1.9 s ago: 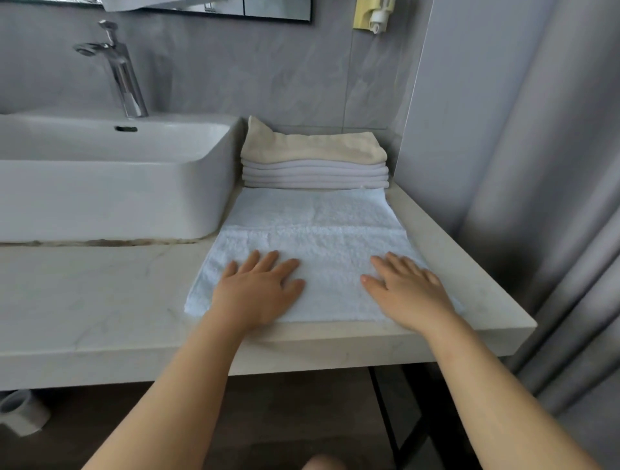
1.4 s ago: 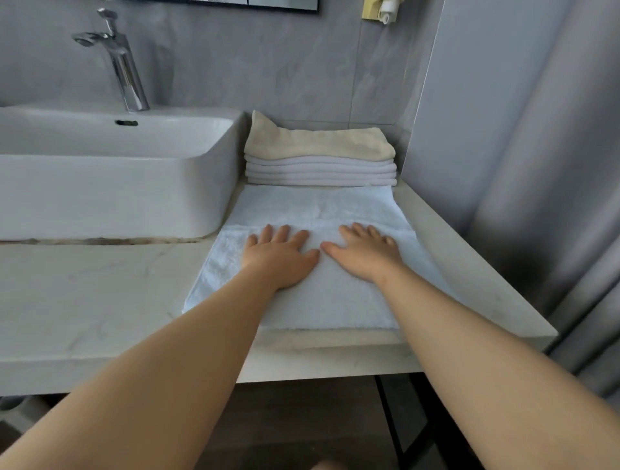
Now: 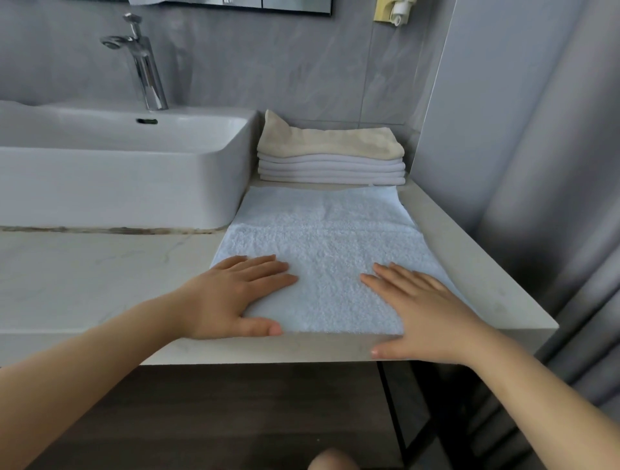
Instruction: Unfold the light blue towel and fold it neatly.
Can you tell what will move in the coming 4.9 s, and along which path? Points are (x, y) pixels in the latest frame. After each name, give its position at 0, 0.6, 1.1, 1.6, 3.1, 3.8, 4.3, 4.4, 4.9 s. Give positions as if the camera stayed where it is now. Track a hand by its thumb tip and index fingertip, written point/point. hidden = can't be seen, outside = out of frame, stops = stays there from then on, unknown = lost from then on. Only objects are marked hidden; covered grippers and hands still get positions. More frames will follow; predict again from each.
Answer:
light blue towel: (327, 252) (330, 248) (331, 233) (336, 242) (344, 225) (343, 225) stops
left hand: (277, 330)/(298, 270) (233, 300)/(259, 281) (215, 218)/(229, 211) (234, 221)/(231, 235) (268, 170)/(269, 173) (268, 183)/(262, 186) (269, 191)/(276, 193) stops
right hand: (364, 348)/(356, 265) (434, 312)/(407, 294) (441, 233)/(436, 230) (443, 235)/(446, 245) (411, 185)/(413, 191) (406, 192)/(409, 195) (401, 199)/(400, 192) (403, 199)/(397, 198) (401, 200)/(394, 200)

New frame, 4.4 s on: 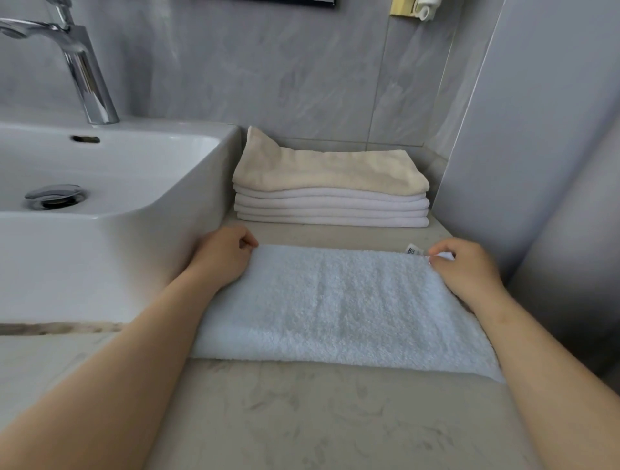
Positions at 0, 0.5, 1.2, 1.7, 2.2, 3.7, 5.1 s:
light blue towel: (347, 303) (346, 303) (340, 299) (340, 299) (344, 298) (342, 150) (329, 163)
left hand: (245, 241)/(255, 245) (240, 241)/(254, 243) (317, 271)/(316, 251) (282, 256)/(274, 235) (244, 277)/(229, 273) (250, 121)/(266, 114) (298, 252)/(297, 221)
right hand: (432, 256)/(424, 253) (429, 255)/(419, 257) (347, 270)/(350, 256) (385, 258)/(403, 241) (425, 284)/(458, 280) (421, 122)/(426, 131) (345, 259)/(354, 229)

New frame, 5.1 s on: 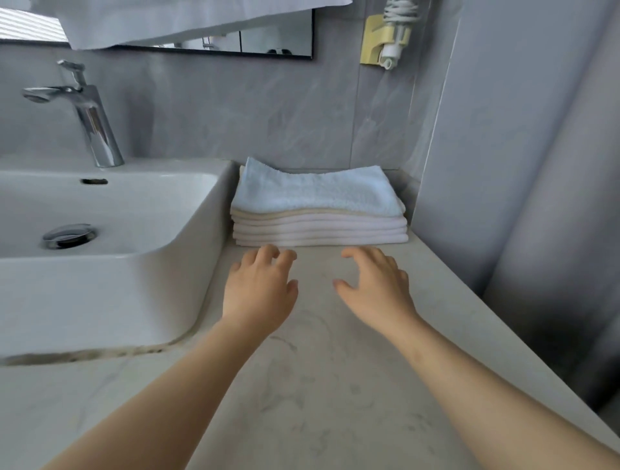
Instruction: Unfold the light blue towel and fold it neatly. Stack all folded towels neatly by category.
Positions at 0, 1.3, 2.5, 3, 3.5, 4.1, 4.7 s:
light blue towel: (315, 191) (315, 191) (319, 186) (323, 197) (334, 287) (346, 310) (242, 217)
left hand: (294, 273)/(291, 245) (299, 240)/(294, 224) (272, 181)/(266, 195) (256, 203)/(246, 201) (248, 305)/(233, 307) (249, 277)/(223, 303) (113, 167)/(119, 172)
right hand: (335, 276)/(341, 249) (345, 251)/(346, 242) (377, 179)/(380, 193) (396, 201)/(397, 203) (435, 302)/(438, 299) (422, 288)/(437, 308) (318, 149)/(316, 148)

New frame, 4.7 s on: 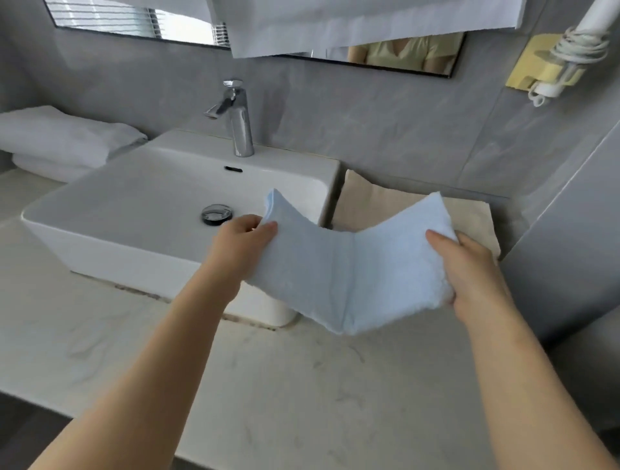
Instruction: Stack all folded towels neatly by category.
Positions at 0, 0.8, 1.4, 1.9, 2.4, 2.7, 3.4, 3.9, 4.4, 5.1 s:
light blue towel: (351, 273) outside outside outside (40, 119) (68, 121) (91, 133) (92, 136) (86, 128) (86, 128)
left hand: (273, 223)/(278, 232) outside outside outside outside outside (16, 103)/(22, 111) (14, 108)/(19, 99) (33, 120)/(41, 107) (29, 176)/(45, 157)
right hand: (427, 229)/(425, 233) outside outside (31, 112)/(22, 113) (64, 93)/(55, 93) (90, 99)/(83, 99) (114, 117)/(115, 121) (116, 129)/(129, 131) (70, 132)/(95, 122) (57, 189)/(79, 165)

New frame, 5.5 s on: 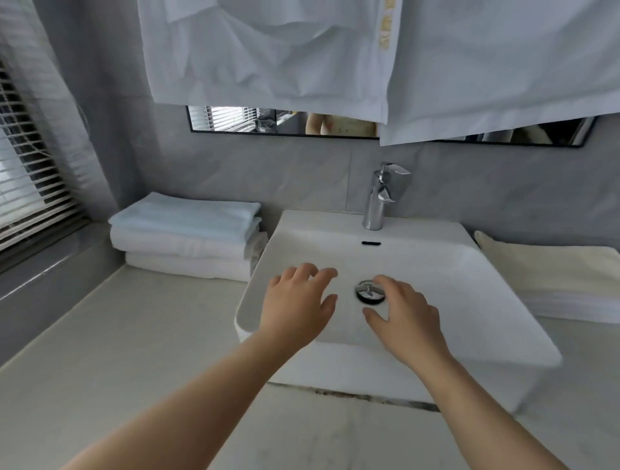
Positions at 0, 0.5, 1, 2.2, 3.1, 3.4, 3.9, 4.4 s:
cream towel: (552, 268) (552, 268) (552, 268) (546, 269) (540, 273) (541, 263) (506, 247) (405, 250)
left hand: (336, 286)/(335, 261) (503, 279)/(497, 256) (538, 289)/(534, 271) (502, 249)/(502, 247) (501, 245)/(504, 231) (509, 227)/(516, 209) (467, 210)/(477, 188) (338, 205)/(351, 184)
right hand: (364, 301)/(372, 272) (529, 291)/(527, 267) (579, 300)/(575, 282) (594, 278)/(617, 281) (619, 253)/outside (618, 223)/(619, 221) (582, 196)/(568, 191) (481, 197)/(453, 187)

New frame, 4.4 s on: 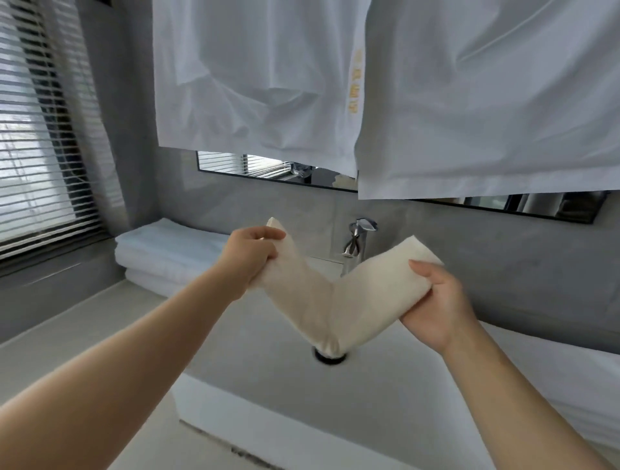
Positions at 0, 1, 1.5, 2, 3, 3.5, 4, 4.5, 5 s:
cream towel: (337, 310) (207, 236) (207, 241) (213, 258) (200, 243) (200, 243) (200, 243) hidden hidden
left hand: (271, 253)/(286, 234) (122, 195)/(144, 189) (131, 201)/(149, 197) (136, 218)/(150, 217) (211, 239)/(220, 235) (312, 279)/(321, 270) (467, 336)/(471, 327) (547, 369)/(545, 361) (502, 385)/(506, 371)
right hand: (405, 266)/(388, 251) (223, 197)/(223, 194) (221, 218)/(223, 210) (229, 241)/(233, 238) (239, 251)/(254, 247) (321, 290)/(334, 279) (494, 361)/(498, 343) (611, 409)/(615, 395) (611, 427)/(612, 423)

